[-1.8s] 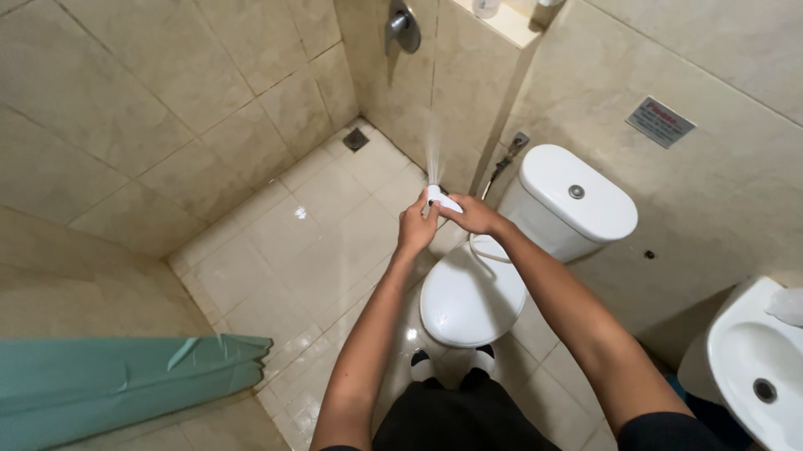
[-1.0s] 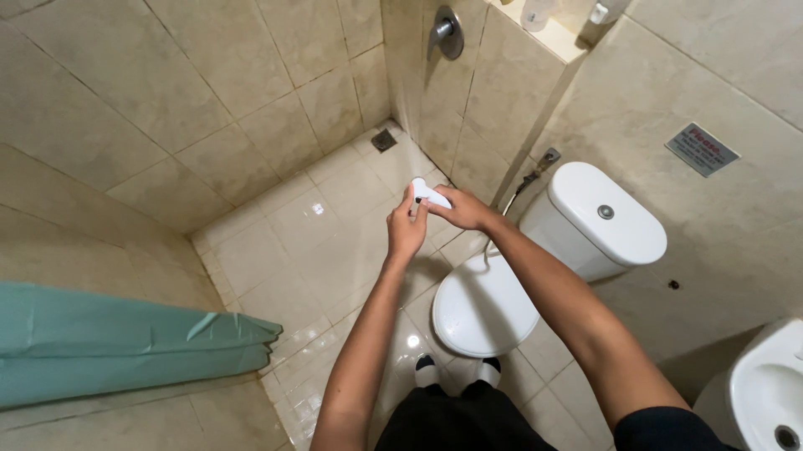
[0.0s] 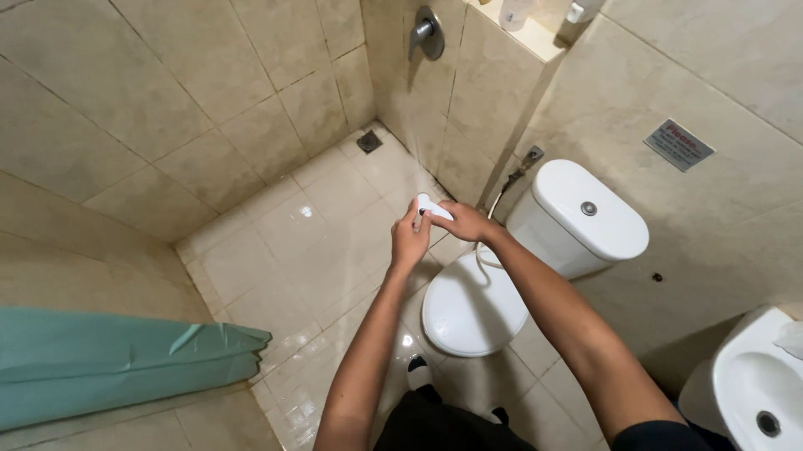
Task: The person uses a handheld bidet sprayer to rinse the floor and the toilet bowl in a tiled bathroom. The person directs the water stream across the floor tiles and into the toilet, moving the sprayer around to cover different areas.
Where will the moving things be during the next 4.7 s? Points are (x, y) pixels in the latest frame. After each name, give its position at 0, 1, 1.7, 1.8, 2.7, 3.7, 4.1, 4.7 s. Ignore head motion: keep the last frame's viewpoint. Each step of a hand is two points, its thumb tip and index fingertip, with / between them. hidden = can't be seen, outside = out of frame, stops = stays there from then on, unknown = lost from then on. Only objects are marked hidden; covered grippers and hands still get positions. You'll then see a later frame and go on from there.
white handheld bidet sprayer: (433, 207) (484, 234) (473, 226) (466, 223) (418, 216) (449, 224) (466, 230) (482, 246)
left hand: (429, 213)/(416, 197) (480, 234)/(469, 219) (470, 229)/(458, 214) (463, 227)/(451, 212) (417, 226)/(400, 209) (448, 229)/(434, 213) (465, 236)/(451, 218) (481, 251)/(467, 235)
right hand: (430, 219)/(435, 217) (480, 239)/(483, 245) (470, 235)/(471, 232) (464, 234)/(465, 230) (418, 229)/(421, 225) (447, 234)/(452, 235) (465, 239)/(465, 236) (481, 256)/(486, 257)

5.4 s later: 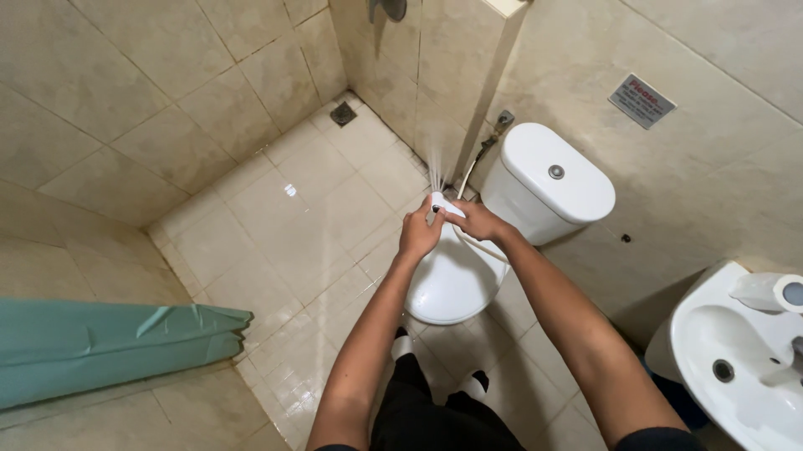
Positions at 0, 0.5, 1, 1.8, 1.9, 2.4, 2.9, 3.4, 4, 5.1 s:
white handheld bidet sprayer: (445, 204) (413, 187) (382, 180) (370, 151) (371, 152) (379, 166) (385, 173) (386, 169) (391, 147) (398, 151)
left hand: (443, 211)/(430, 195) (411, 196)/(395, 178) (382, 191)/(364, 172) (373, 168)/(348, 141) (373, 167)/(348, 141) (380, 177)/(359, 157) (384, 182)/(367, 167) (386, 179)/(367, 162) (391, 160)/(369, 135) (397, 168)/(376, 142)
right hand: (445, 216)/(446, 212) (410, 200)/(415, 196) (381, 193)/(387, 188) (370, 169)/(372, 154) (370, 169)/(372, 155) (379, 180)/(379, 171) (385, 185)/(392, 186) (387, 181)/(390, 178) (389, 160)/(391, 148) (395, 166)/(398, 156)

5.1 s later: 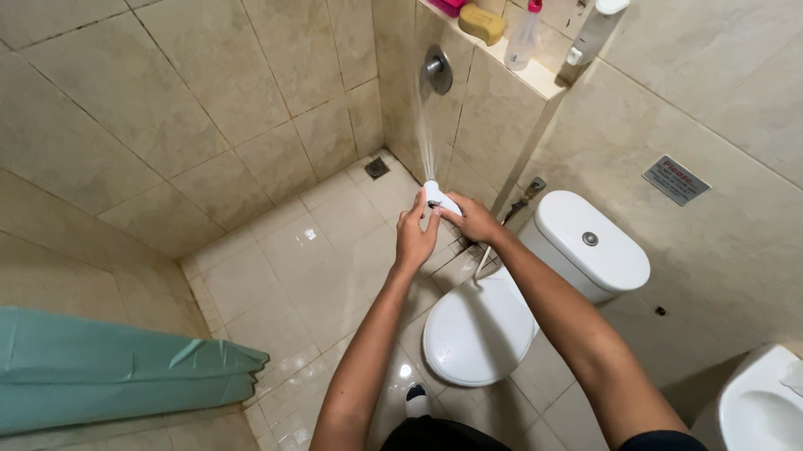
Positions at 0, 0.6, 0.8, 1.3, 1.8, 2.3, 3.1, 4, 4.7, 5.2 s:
white handheld bidet sprayer: (440, 198) (443, 215) (447, 224) (461, 235) (471, 228) (473, 213) (443, 215) (441, 218) (432, 227) (438, 225)
left hand: (439, 212)/(421, 188) (443, 227)/(426, 205) (447, 234)/(430, 213) (462, 245)/(444, 227) (470, 240)/(451, 219) (473, 228)/(455, 200) (441, 228)/(424, 201) (434, 226)/(427, 209) (425, 230)/(420, 219) (433, 228)/(427, 218)
right hand: (437, 211)/(439, 202) (442, 226)/(442, 220) (446, 234)/(445, 229) (460, 245)/(460, 250) (469, 239)/(466, 237) (471, 226)/(470, 215) (439, 228)/(441, 215) (438, 230)/(437, 225) (428, 235)/(436, 243) (436, 236)/(435, 231)

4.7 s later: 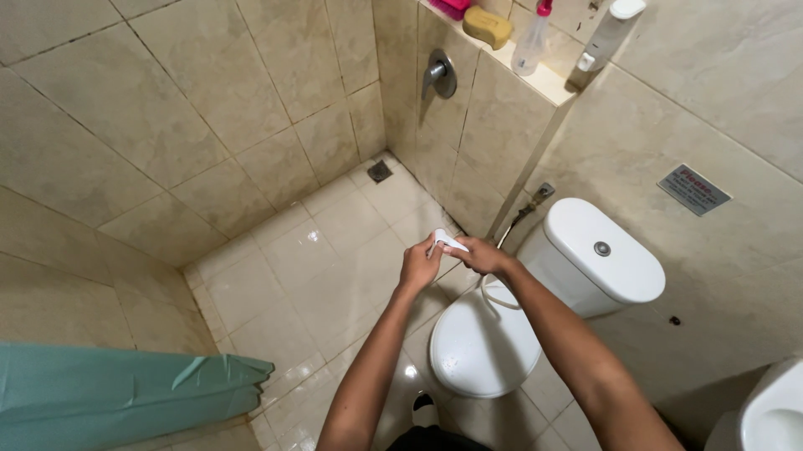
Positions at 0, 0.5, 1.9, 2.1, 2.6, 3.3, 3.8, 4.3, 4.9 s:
white handheld bidet sprayer: (448, 239) (454, 238) (470, 237) (469, 241) (469, 245) (480, 258) (514, 259) (538, 242) (560, 223)
left hand: (441, 243)/(435, 231) (450, 241)/(442, 230) (467, 246)/(455, 221) (464, 249)/(455, 227) (465, 251)/(455, 232) (477, 260)/(465, 249) (511, 258)/(502, 251) (540, 244)/(526, 231) (558, 230)/(540, 209)
right hand: (445, 249)/(453, 255) (453, 249)/(451, 243) (466, 252)/(470, 237) (466, 254)/(468, 242) (468, 256)/(469, 251) (479, 268)/(483, 274) (513, 267)/(515, 272) (537, 254)/(534, 250) (560, 237)/(557, 225)

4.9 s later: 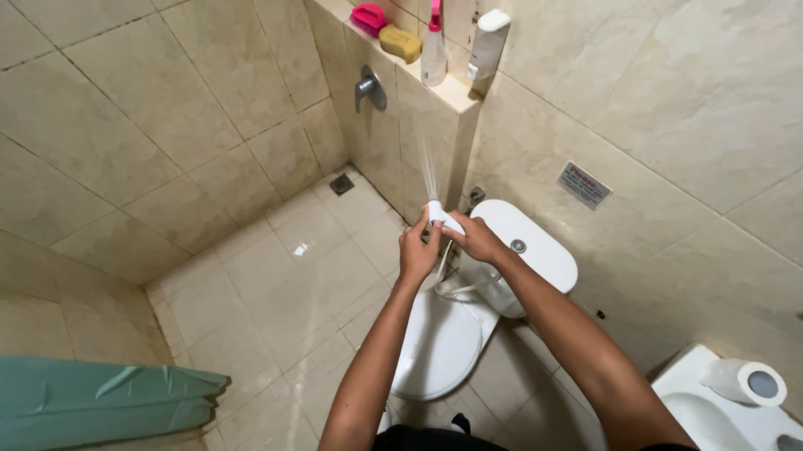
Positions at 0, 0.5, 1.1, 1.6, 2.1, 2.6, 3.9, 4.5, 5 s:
white handheld bidet sprayer: (443, 217) (448, 219) (459, 233) (457, 240) (457, 250) (457, 256) (392, 224) (312, 201) (288, 191)
left hand: (440, 223)/(426, 205) (444, 225)/(431, 206) (456, 235)/(444, 219) (454, 241)/(442, 228) (453, 249)/(443, 240) (452, 254)/(442, 246) (389, 232)/(374, 216) (311, 218)/(287, 195) (287, 208)/(262, 184)
right hand: (441, 230)/(443, 219) (445, 232)/(447, 221) (456, 243)/(457, 235) (455, 250)/(457, 246) (456, 258)/(455, 259) (454, 263)/(455, 267) (392, 240)/(391, 228) (318, 222)/(312, 192) (298, 209)/(293, 185)

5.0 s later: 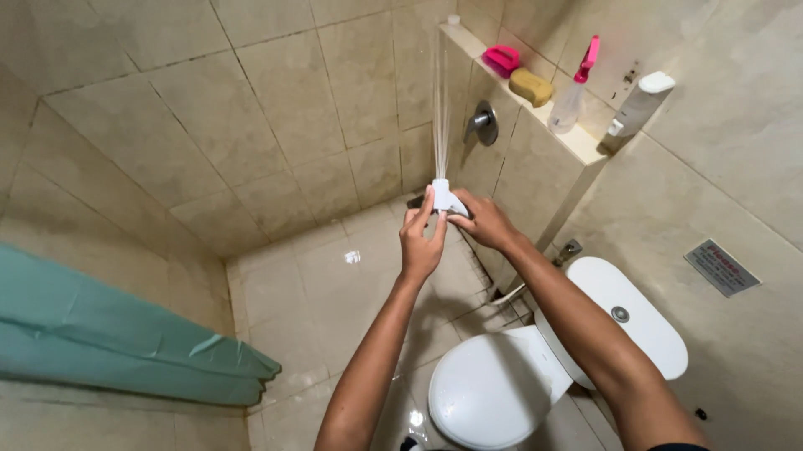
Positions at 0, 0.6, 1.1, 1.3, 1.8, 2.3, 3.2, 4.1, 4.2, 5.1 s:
white handheld bidet sprayer: (448, 199) (442, 204) (433, 200) (435, 197) (454, 192) (472, 194) (480, 206) (476, 214) (475, 215) (456, 221)
left hand: (445, 216)/(431, 187) (439, 221)/(424, 193) (431, 217)/(415, 190) (434, 213)/(418, 187) (455, 208)/(438, 183) (472, 208)/(456, 186) (480, 214)/(463, 199) (477, 218)/(460, 208) (476, 218)/(459, 208) (453, 230)/(438, 215)
right hand: (449, 218)/(449, 194) (443, 222)/(445, 201) (434, 217)/(435, 196) (438, 214)/(438, 193) (457, 209)/(453, 188) (473, 210)/(467, 195) (481, 219)/(479, 217) (477, 224)/(477, 230) (476, 224)/(477, 230) (459, 238)/(455, 226)

